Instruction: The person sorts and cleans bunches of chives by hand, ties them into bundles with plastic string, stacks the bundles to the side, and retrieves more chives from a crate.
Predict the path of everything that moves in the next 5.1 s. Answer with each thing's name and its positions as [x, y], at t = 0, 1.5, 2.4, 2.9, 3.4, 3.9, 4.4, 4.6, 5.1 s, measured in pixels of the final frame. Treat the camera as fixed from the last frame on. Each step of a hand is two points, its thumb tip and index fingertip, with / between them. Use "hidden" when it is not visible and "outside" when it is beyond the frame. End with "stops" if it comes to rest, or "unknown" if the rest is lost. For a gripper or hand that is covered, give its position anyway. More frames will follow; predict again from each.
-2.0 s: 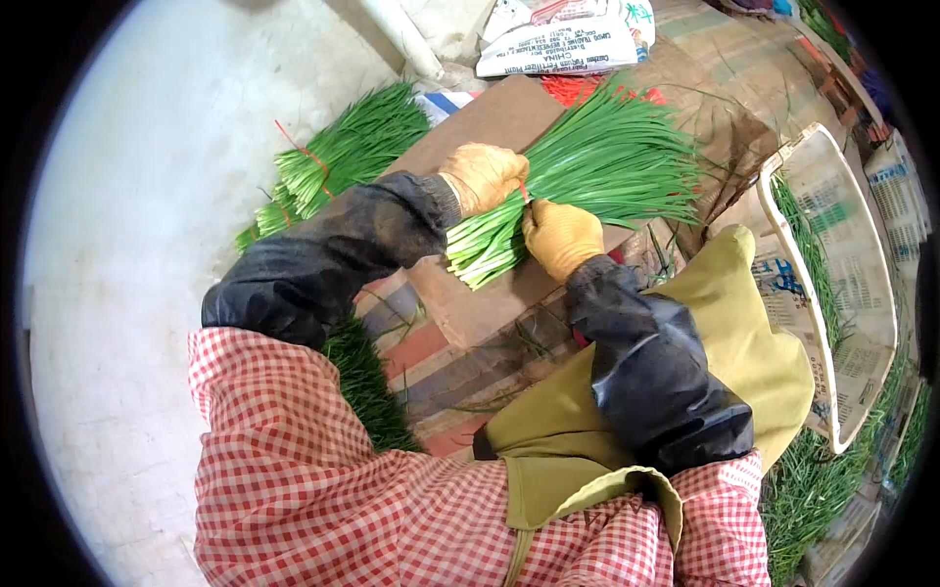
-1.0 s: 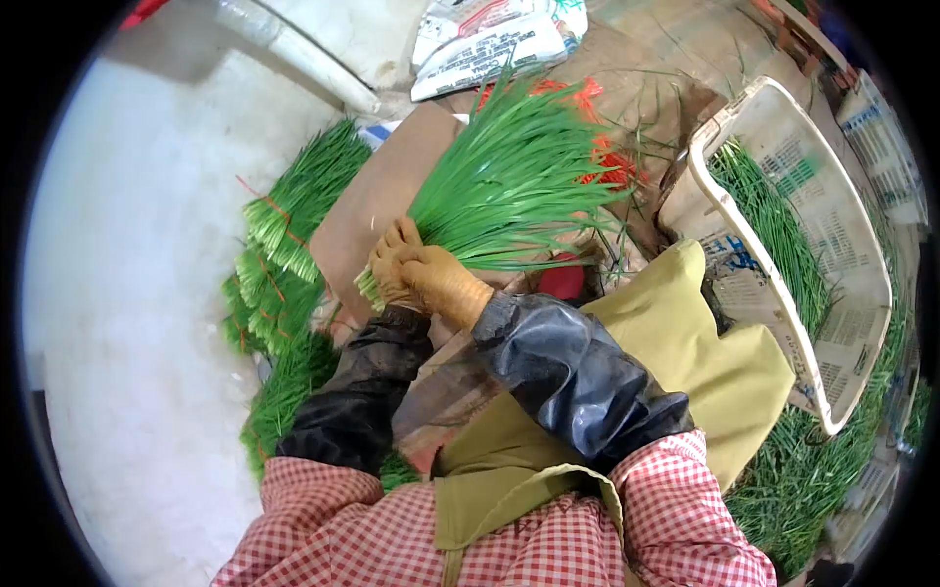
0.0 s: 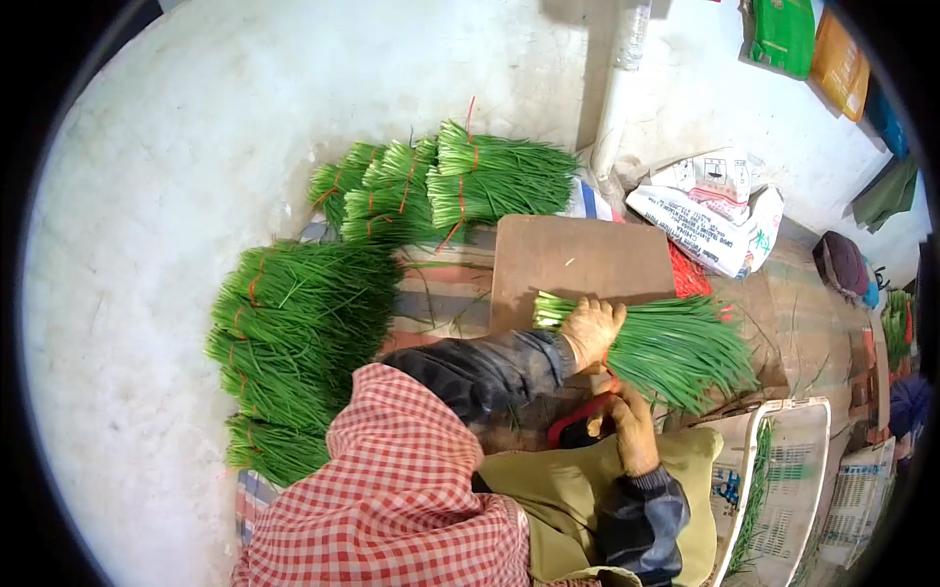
chive bundle tied with red string: [654, 340] [514, 145] stops
white plastic crate: [764, 484] [747, 487] [741, 494] [736, 514] stops
red hand brush: hidden hidden hidden outside outside outside [644, 561] outside hidden
single red plastic string: hidden hidden hidden [674, 354] [653, 322] [643, 388] [618, 361] [619, 372] [634, 362]
left hand: [597, 351]/[611, 297] [644, 349]/[643, 343] [670, 366]/[670, 362] [680, 333]/[679, 328] [652, 304]/[648, 308] [647, 352]/[649, 342] [618, 331]/[622, 327] [621, 323]/[625, 319] [639, 302]/[646, 297]
right hand: [615, 400]/[606, 395] [741, 545]/[732, 546] [741, 546]/[732, 547] outside outside outside [612, 579]/[618, 586] [603, 581]/[611, 585] outside

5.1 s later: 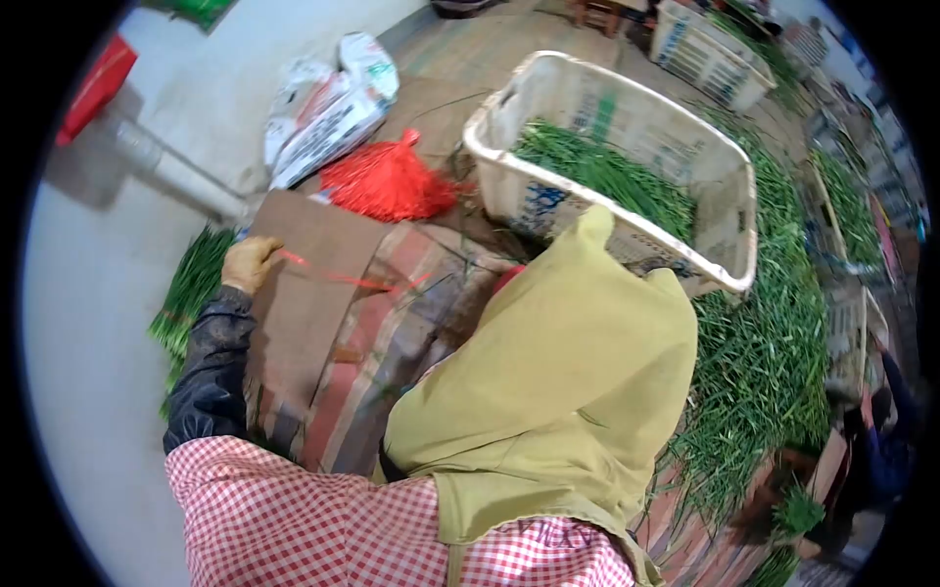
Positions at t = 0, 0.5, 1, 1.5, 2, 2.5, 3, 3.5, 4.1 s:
loose bunch of chives: hidden hidden hidden hidden hidden [633, 226] [640, 227] [627, 201] [657, 213]
single red plastic string: [335, 274] [314, 242] stops
left hand: [277, 256]/[278, 246] [314, 169]/[322, 134] [634, 175]/[641, 158] [622, 220]/[630, 197] [643, 200]/[645, 180] [623, 259]/[642, 222] [631, 230]/[638, 221] [608, 206]/[607, 209] [628, 210]/[638, 203]
right hand: [628, 493]/[642, 490] [764, 336]/[764, 332] [708, 221]/[710, 220] [678, 200]/[680, 201] [793, 288]/[801, 295] [684, 375]/[686, 374] [691, 379]/[688, 379] [759, 233]/[748, 240] [686, 198]/[672, 197]

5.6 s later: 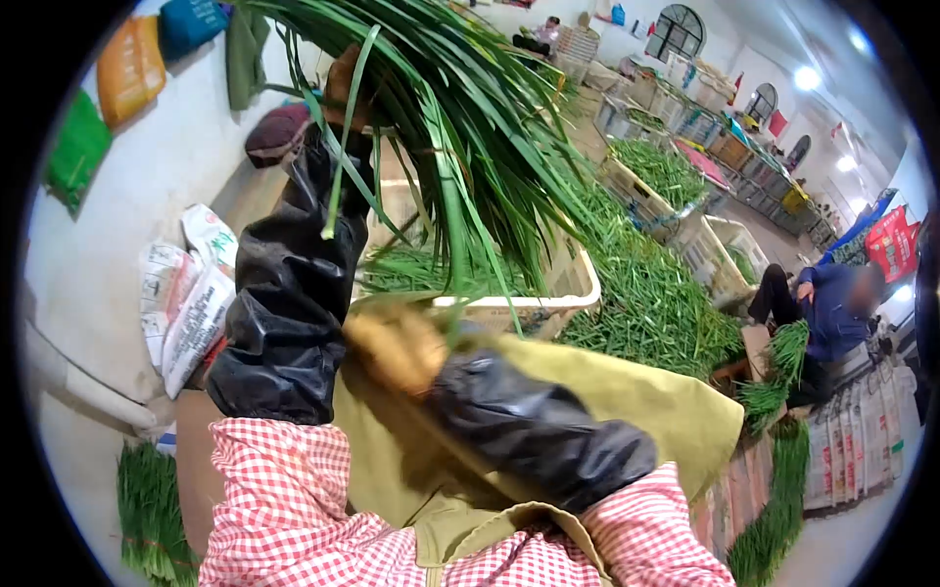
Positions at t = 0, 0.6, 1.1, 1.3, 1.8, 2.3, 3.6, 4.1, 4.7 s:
loose bunch of chives: [441, 103] [609, 212] [633, 302] [630, 322] [667, 352] [617, 398] [539, 306] [522, 303] [518, 317]
left hand: [327, 77]/[364, 64] [615, 209]/[619, 205] [627, 285]/[635, 286] [627, 298]/[633, 301] [664, 332]/[670, 338] [532, 424]/[514, 415] [545, 300]/[562, 304] [525, 344]/[541, 347] [519, 345]/[531, 352]
right hand: [365, 352]/[363, 340] [693, 255]/[727, 210] [605, 376]/[621, 338] [596, 401]/[587, 379] [648, 420]/[637, 409] [657, 421]/[662, 415] [558, 331]/[559, 303] [526, 384]/[533, 354] [550, 345]/[547, 348]

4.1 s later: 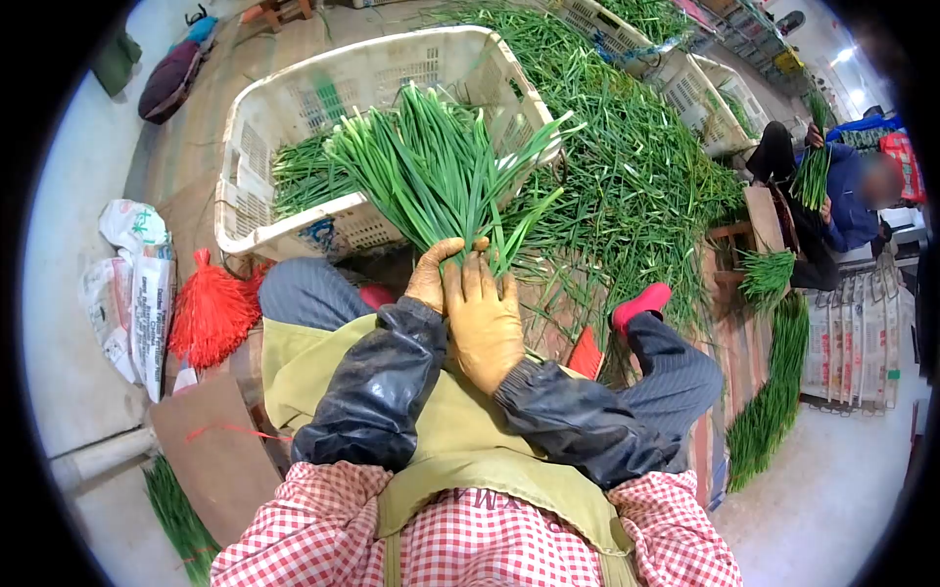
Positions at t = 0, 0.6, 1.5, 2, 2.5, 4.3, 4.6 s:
loose bunch of chives: [438, 188] [440, 206] [443, 202] [444, 199] [424, 209] [472, 221] [493, 112]
white plastic crate: [382, 150] [382, 150] [382, 150] [382, 150] [403, 136] [414, 143] [414, 143]
left hand: [454, 244]/[479, 241] [446, 246]/[467, 249] [449, 251]/[468, 255] [440, 256]/[459, 261] [411, 292]/[420, 305] [323, 161]/[346, 138] [392, 4]/outside
right hand: [460, 305]/[463, 263] [495, 233]/[493, 235] [603, 284]/[584, 281] [493, 236]/[465, 233] [523, 208]/[492, 199] [550, 237]/[554, 239] [554, 289]/[555, 292]

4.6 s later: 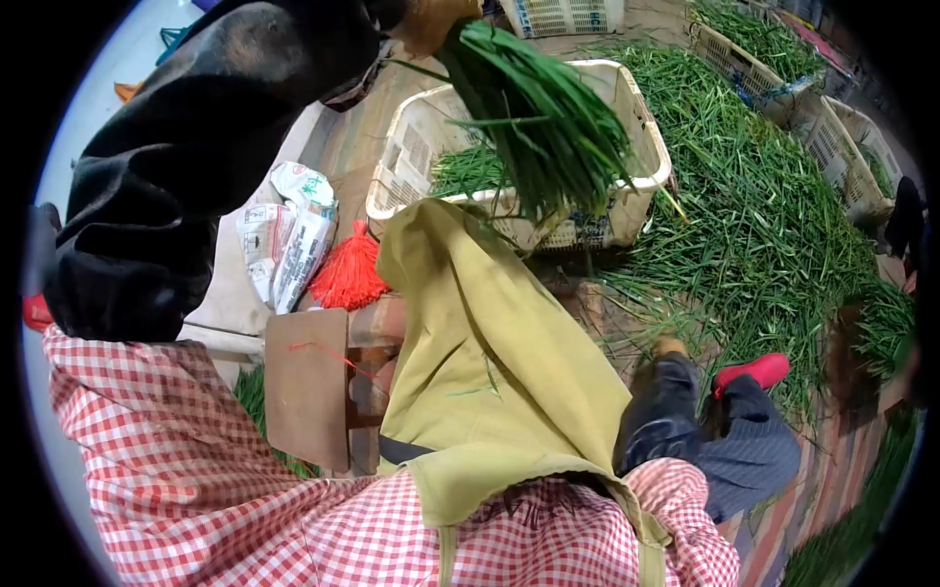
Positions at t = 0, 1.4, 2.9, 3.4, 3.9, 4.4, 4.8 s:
loose bunch of chives: [536, 117] [486, 292] [489, 281] [489, 284] [486, 288] [494, 294] [489, 298]
left hand: [437, 45]/[437, 33] [408, 336]/[404, 284] [410, 333]/[409, 296] [402, 347]/[399, 305] [401, 340]/[392, 284] [405, 337]/[396, 284] [402, 330]/[398, 283]
right hand: [662, 331]/[665, 336] [573, 298]/[574, 307] [602, 198]/[587, 222] [585, 195]/[599, 219] [561, 225]/[569, 244] [648, 231]/[653, 221] [703, 229]/[721, 224]

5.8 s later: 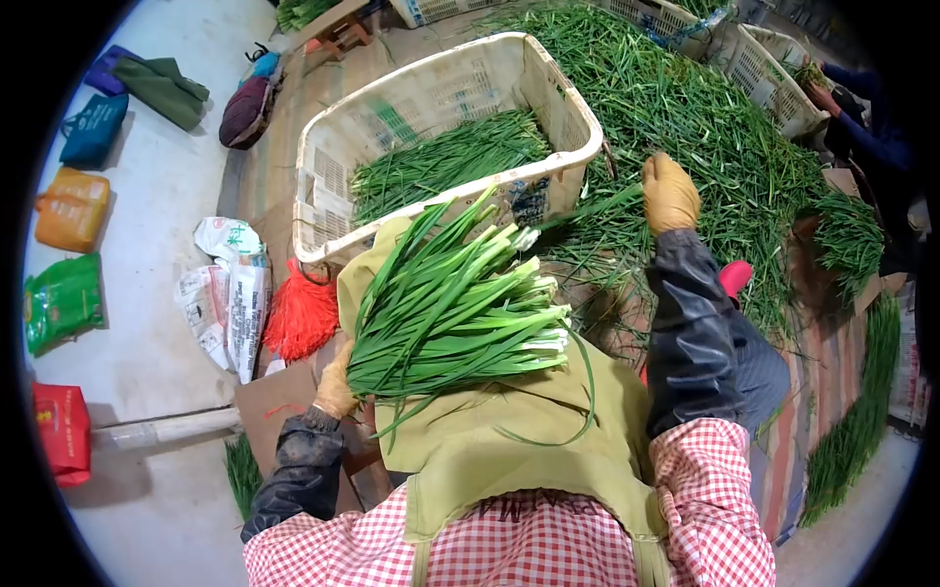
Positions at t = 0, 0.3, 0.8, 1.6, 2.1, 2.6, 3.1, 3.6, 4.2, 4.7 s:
loose bunch of chives: [445, 316] [445, 314] [446, 313] [427, 298] [532, 197] [437, 306] [412, 304] [438, 309] [449, 314] [456, 321]
left hand: [376, 374]/[367, 339] [374, 370]/[364, 339] [380, 376]/[364, 341] [326, 339]/[323, 291] [325, 299]/[339, 288] [375, 408]/[381, 400] [382, 409]/[384, 398] [383, 407]/[389, 388] [386, 402]/[395, 381] [374, 397]/[381, 373]
right hand: [622, 159]/[630, 162] [506, 241]/[499, 238] [580, 187]/[571, 185] [557, 281]/[552, 295] [664, 256]/[659, 248] [615, 333]/[614, 326] [443, 278]/[470, 263] [557, 170]/[558, 165] [532, 155]/[520, 124] [502, 228]/[500, 218]

